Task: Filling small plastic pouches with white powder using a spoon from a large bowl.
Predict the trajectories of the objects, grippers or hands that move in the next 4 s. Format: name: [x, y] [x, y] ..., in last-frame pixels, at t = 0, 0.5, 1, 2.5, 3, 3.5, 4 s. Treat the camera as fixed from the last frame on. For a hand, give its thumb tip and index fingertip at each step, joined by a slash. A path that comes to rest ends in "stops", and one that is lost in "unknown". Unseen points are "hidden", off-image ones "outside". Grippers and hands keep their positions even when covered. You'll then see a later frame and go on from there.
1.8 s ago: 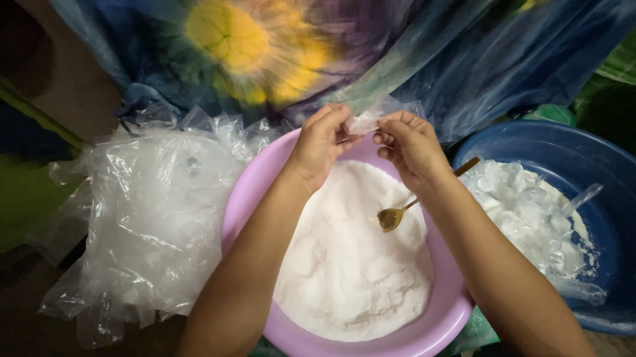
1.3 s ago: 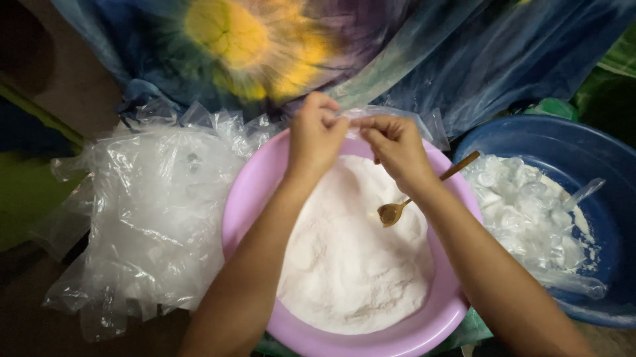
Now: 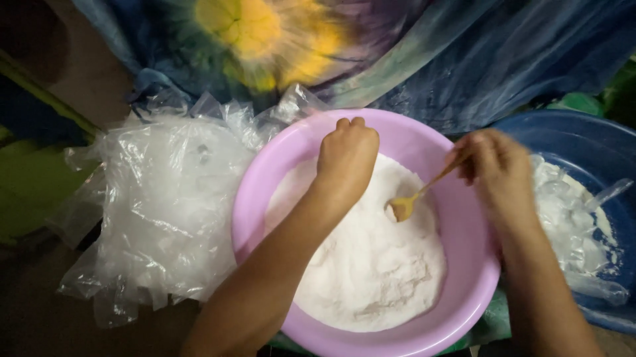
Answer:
long gold spoon: [433, 181] [448, 179] [472, 136] [382, 190] stops
small clear plastic pouch: [314, 109] [319, 122] [322, 152] [399, 106] [429, 113] [383, 128] [393, 130]
left hand: [349, 148]/[361, 147] [356, 148]/[367, 150] [374, 141]/[388, 131] [402, 153]/[403, 138] [412, 156]/[384, 157] [387, 117]/[392, 107] [392, 136]/[395, 119]
right hand: [474, 133]/[454, 150] [505, 140]/[487, 150] [568, 99]/[543, 111] [415, 72]/[427, 72] [474, 84]/[467, 66] [384, 185]/[378, 177] [419, 107]/[420, 107]

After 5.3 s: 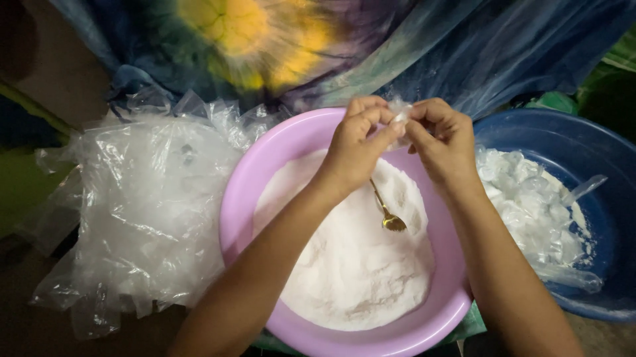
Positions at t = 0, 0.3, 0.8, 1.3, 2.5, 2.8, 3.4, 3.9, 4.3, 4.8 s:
long gold spoon: [377, 191] [377, 191] [377, 191] [377, 191] [377, 191] [377, 191] [377, 191] [381, 196] [407, 198] [402, 201]
small clear plastic pouch: [399, 117] [401, 121] [546, 193] hidden hidden hidden hidden hidden hidden hidden
small clear plastic pouch: hidden hidden hidden [252, 99] [375, 118] [370, 121] [301, 99] [290, 96] [303, 69] [321, 127]
left hand: [397, 123]/[394, 131] [398, 121]/[395, 125] [240, 112]/[242, 106] [236, 84]/[241, 87] [404, 140]/[369, 124] [364, 112]/[363, 108] [341, 120]/[352, 122] [330, 97]/[339, 100] [302, 81]/[305, 81] [348, 176]/[357, 184]
right hand: [404, 126]/[402, 126] [404, 126]/[401, 125] [569, 178]/[578, 172] unknown

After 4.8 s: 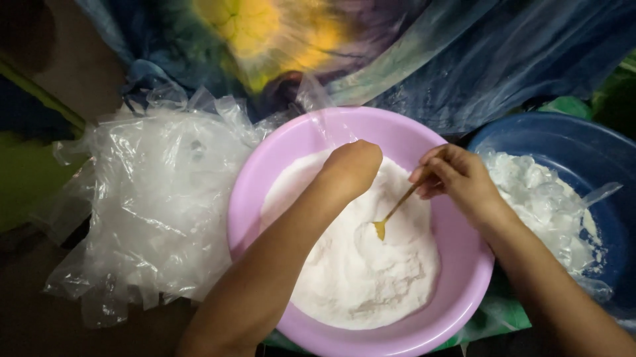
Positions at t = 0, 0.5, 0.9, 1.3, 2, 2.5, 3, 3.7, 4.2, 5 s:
long gold spoon: [405, 196] [482, 155] [467, 150] [414, 156] [442, 186] [469, 190] [486, 131] [409, 157] stops
small clear plastic pouch: [328, 121] [320, 117] [312, 140] [327, 156] [368, 136] [407, 164] [406, 158] [388, 123] [393, 95] [402, 127]
left hand: [353, 170]/[362, 178] [378, 158]/[385, 153] [382, 147]/[390, 152] [393, 151]/[394, 139] [354, 92]/[358, 83] [402, 140]/[401, 137] [402, 138]/[410, 126] [377, 88]/[374, 72] [403, 133]/[372, 34] [357, 123]/[356, 114]
right hand: [434, 158]/[426, 164] [567, 126]/[556, 130] [533, 130]/[522, 134] [432, 158]/[429, 143] [473, 152]/[459, 158] [536, 139]/[524, 139] [620, 101]/[565, 100] [428, 127]/[424, 134] [391, 92]/[396, 105] [462, 152]/[464, 146]

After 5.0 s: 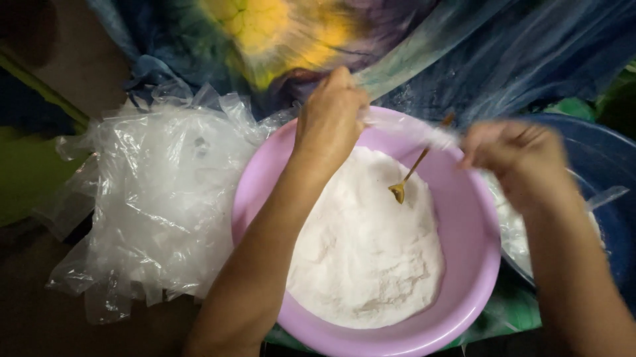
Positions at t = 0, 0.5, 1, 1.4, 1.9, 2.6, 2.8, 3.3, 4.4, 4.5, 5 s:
small clear plastic pouch: [407, 127] [412, 143] [402, 127] [377, 132] [385, 115] [400, 103] [404, 103] [395, 102] [429, 121] [456, 120] [524, 192]
left hand: [361, 122]/[361, 113] [416, 155]/[416, 145] [416, 129]/[398, 144] [392, 122]/[404, 132] [392, 111]/[396, 104] [392, 105]/[395, 101] [398, 108]/[397, 107] [402, 97]/[408, 107] [257, 87]/[241, 79] [249, 105]/[234, 100] [240, 92]/[238, 84]
right hand: [468, 153]/[470, 147] [433, 106]/[432, 100] [435, 85]/[441, 78] [384, 132]/[387, 80] [422, 117]/[424, 127] [391, 121]/[396, 119] [404, 116]/[405, 116] [398, 111]/[406, 109] [461, 109]/[467, 105] [492, 104]/[496, 101] [540, 184]/[542, 173]

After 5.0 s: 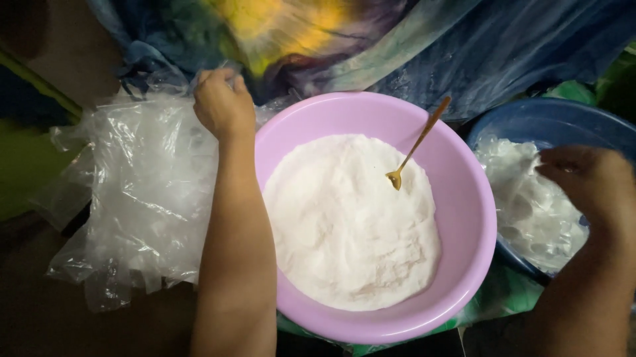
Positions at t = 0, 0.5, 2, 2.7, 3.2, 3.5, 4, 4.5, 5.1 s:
long gold spoon: [418, 143] [418, 143] [418, 143] [418, 143] [414, 152] [427, 172] [420, 168] [349, 286] [336, 203]
small clear plastic pouch: [231, 77] [378, 87] [412, 95] [387, 115] [368, 121] [329, 63] [285, 170] [278, 177] [314, 89]
left hand: [235, 80]/[233, 73] [385, 101]/[380, 34] [432, 107]/[404, 96] [375, 98]/[376, 87] [377, 108]/[375, 97] [312, 65]/[329, 62] [332, 134]/[353, 140] [327, 127]/[347, 128] [301, 79]/[307, 75]
right hand: [538, 170]/[541, 159] [405, 86]/[399, 65] [417, 108]/[434, 79] [420, 111]/[424, 88] [414, 142]/[410, 137] [451, 166]/[451, 174] [454, 157]/[441, 165] [400, 333]/[376, 318] [399, 193]/[382, 201]

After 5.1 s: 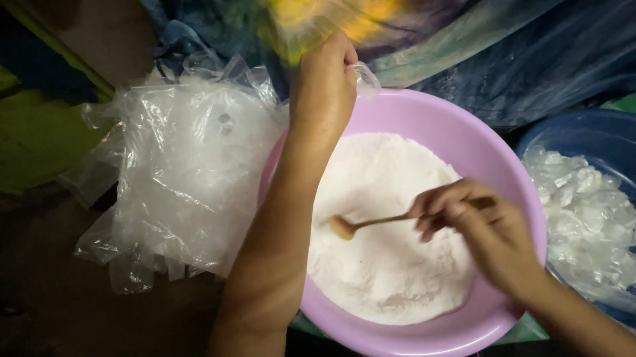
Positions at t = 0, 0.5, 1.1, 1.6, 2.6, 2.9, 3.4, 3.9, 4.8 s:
long gold spoon: [397, 218] [389, 203] [395, 254] [454, 270] [471, 159] [496, 153] [533, 141] [454, 144] [522, 164]
small clear plastic pouch: [358, 81] [382, 112] [402, 125] [399, 132] [393, 146] [401, 159] [339, 161] [407, 169] [387, 164]
left hand: [344, 70]/[352, 66] [361, 97]/[379, 92] [381, 112]/[403, 114] [379, 121]/[395, 118] [365, 136]/[381, 141] [378, 136]/[392, 141] [388, 144]/[401, 149] [421, 146]/[410, 152] [401, 123]/[418, 111]
right hand: [450, 205]/[428, 212] [417, 203]/[395, 202] [428, 245]/[405, 250] [502, 248]/[475, 283] [514, 135]/[496, 146] [564, 137]/[553, 143] [626, 124]/[600, 133] [470, 150]/[463, 140] [580, 123]/[566, 128]

